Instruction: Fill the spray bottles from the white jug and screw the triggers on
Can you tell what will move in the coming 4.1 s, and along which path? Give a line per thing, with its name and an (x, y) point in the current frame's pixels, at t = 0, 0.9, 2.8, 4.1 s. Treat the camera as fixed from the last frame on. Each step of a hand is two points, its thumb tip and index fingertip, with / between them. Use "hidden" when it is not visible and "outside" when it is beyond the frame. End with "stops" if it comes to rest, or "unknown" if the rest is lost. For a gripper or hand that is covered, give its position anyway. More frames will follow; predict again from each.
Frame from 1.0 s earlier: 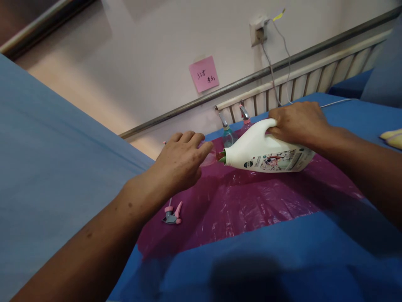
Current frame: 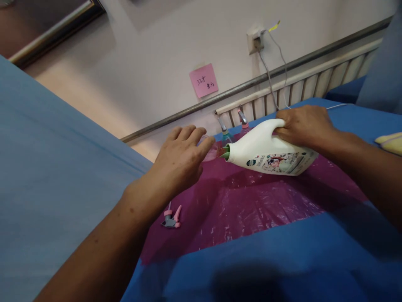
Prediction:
white jug with green spout: (275, 153) (294, 143) stops
clear pink spray bottle: (210, 154) (224, 178) (222, 180) (230, 187)
pink and grey spray trigger: (170, 221) (170, 221) (178, 156) (251, 152)
left hand: (196, 160)/(213, 143) (232, 186)/(215, 170) (227, 187)/(214, 171) (234, 198)/(226, 173)

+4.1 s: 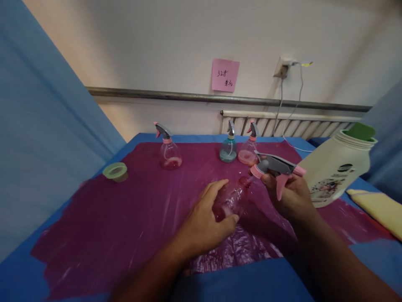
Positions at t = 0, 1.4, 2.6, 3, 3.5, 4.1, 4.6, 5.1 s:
clear pink spray bottle: (231, 201) (238, 226) (232, 209) (233, 212) (232, 208) (228, 210) (231, 212) (235, 214)
pink and grey spray trigger: (276, 168) (264, 169) (249, 169) (252, 175) (250, 168) (248, 173) (248, 173) (252, 175)
left hand: (234, 216)/(227, 182) (235, 215)/(250, 198) (237, 220)/(233, 176) (239, 224)/(234, 180) (236, 220)/(232, 176) (234, 219)/(229, 178) (234, 223)/(230, 178) (239, 231)/(235, 180)
right hand: (255, 177)/(253, 168) (258, 181)/(244, 179) (249, 183)/(238, 173) (241, 190)/(239, 173) (249, 185)/(238, 169) (240, 192)/(237, 168) (247, 187)/(240, 167) (251, 187)/(241, 166)

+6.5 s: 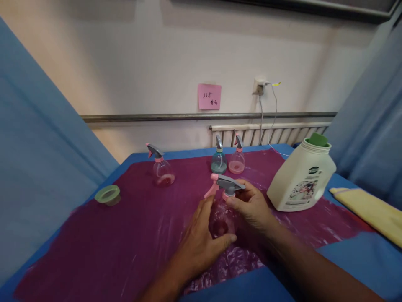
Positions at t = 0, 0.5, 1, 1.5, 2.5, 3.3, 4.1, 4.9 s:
clear pink spray bottle: (222, 218) (218, 218) (216, 195) (188, 171) (188, 167) stops
pink and grey spray trigger: (226, 185) (225, 186) (226, 164) (189, 148) (186, 146) stops
teal spray bottle: (219, 163) (219, 163) (219, 163) (219, 163) (217, 168) (215, 217) (214, 214) (214, 214)
green and grey spray trigger: (219, 143) (219, 143) (219, 143) (219, 143) (221, 145) (222, 186) (218, 186) (214, 187)
left hand: (227, 235)/(216, 190) (213, 228)/(209, 192) (215, 222)/(214, 236) (228, 239)/(218, 251) (228, 234)/(218, 250) (223, 224)/(211, 194) (222, 218)/(213, 199) (222, 217)/(213, 199)
right hand: (225, 201)/(229, 189) (222, 205)/(221, 196) (220, 179)/(223, 172) (188, 156)/(190, 152) (218, 152)/(221, 150) (216, 202)/(220, 194) (217, 203)/(221, 191) (218, 202)/(219, 182)

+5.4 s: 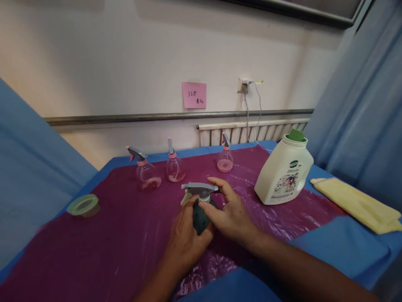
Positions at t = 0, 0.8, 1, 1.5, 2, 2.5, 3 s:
green and grey spray trigger: (200, 190) (200, 195) (202, 197) (207, 196) (209, 193) (211, 191) (224, 182)
left hand: (210, 219)/(201, 198) (210, 218)/(209, 204) (210, 219)/(205, 200) stops
right hand: (202, 204)/(207, 180) (202, 204)/(209, 179) (204, 205)/(209, 179) (205, 208)/(207, 179) (204, 205)/(208, 180) (203, 205)/(204, 187) (211, 195)/(213, 184)

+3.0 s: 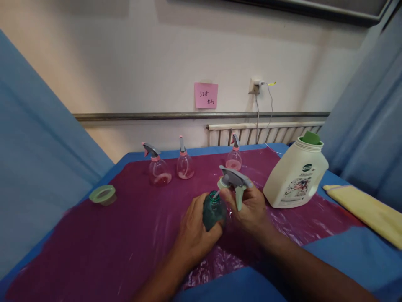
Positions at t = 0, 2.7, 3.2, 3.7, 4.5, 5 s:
white jug with green spout: (297, 173) (297, 173) (297, 174) (286, 179) hidden hidden
teal spray bottle: (214, 212) (210, 207) (209, 205) (210, 207) (205, 206) (204, 206)
green and grey spray trigger: (234, 180) (116, 257) stops
left hand: (216, 220)/(213, 196) (215, 217)/(202, 191) (213, 216)/(199, 189) (214, 221)/(201, 191) (211, 218)/(194, 190) (211, 218)/(192, 190)
right hand: (220, 191)/(223, 182) (315, 170)/(339, 161) (302, 175)/(304, 175) (304, 175)/(299, 168) unknown

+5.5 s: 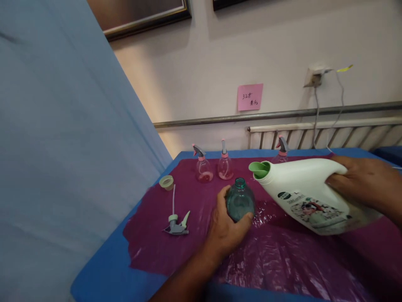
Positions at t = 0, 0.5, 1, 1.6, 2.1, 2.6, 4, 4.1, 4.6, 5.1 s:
white jug with green spout: (311, 194) (303, 192) (306, 196) (308, 197) (306, 197) stops
teal spray bottle: (240, 201) (231, 193) (219, 191) (222, 189) (223, 186) (224, 184) stops
left hand: (247, 215)/(230, 188) (237, 204)/(221, 178) (223, 202)/(213, 176) (222, 201)/(221, 175) (217, 197)/(225, 172) (213, 195)/(227, 172) (209, 190)/(231, 171) stops
right hand: (325, 172)/(321, 171) (319, 169)/(317, 170) (321, 173)/(321, 176) (323, 175)/(325, 178) (320, 175)/(321, 178) (317, 176)/(320, 178) stops

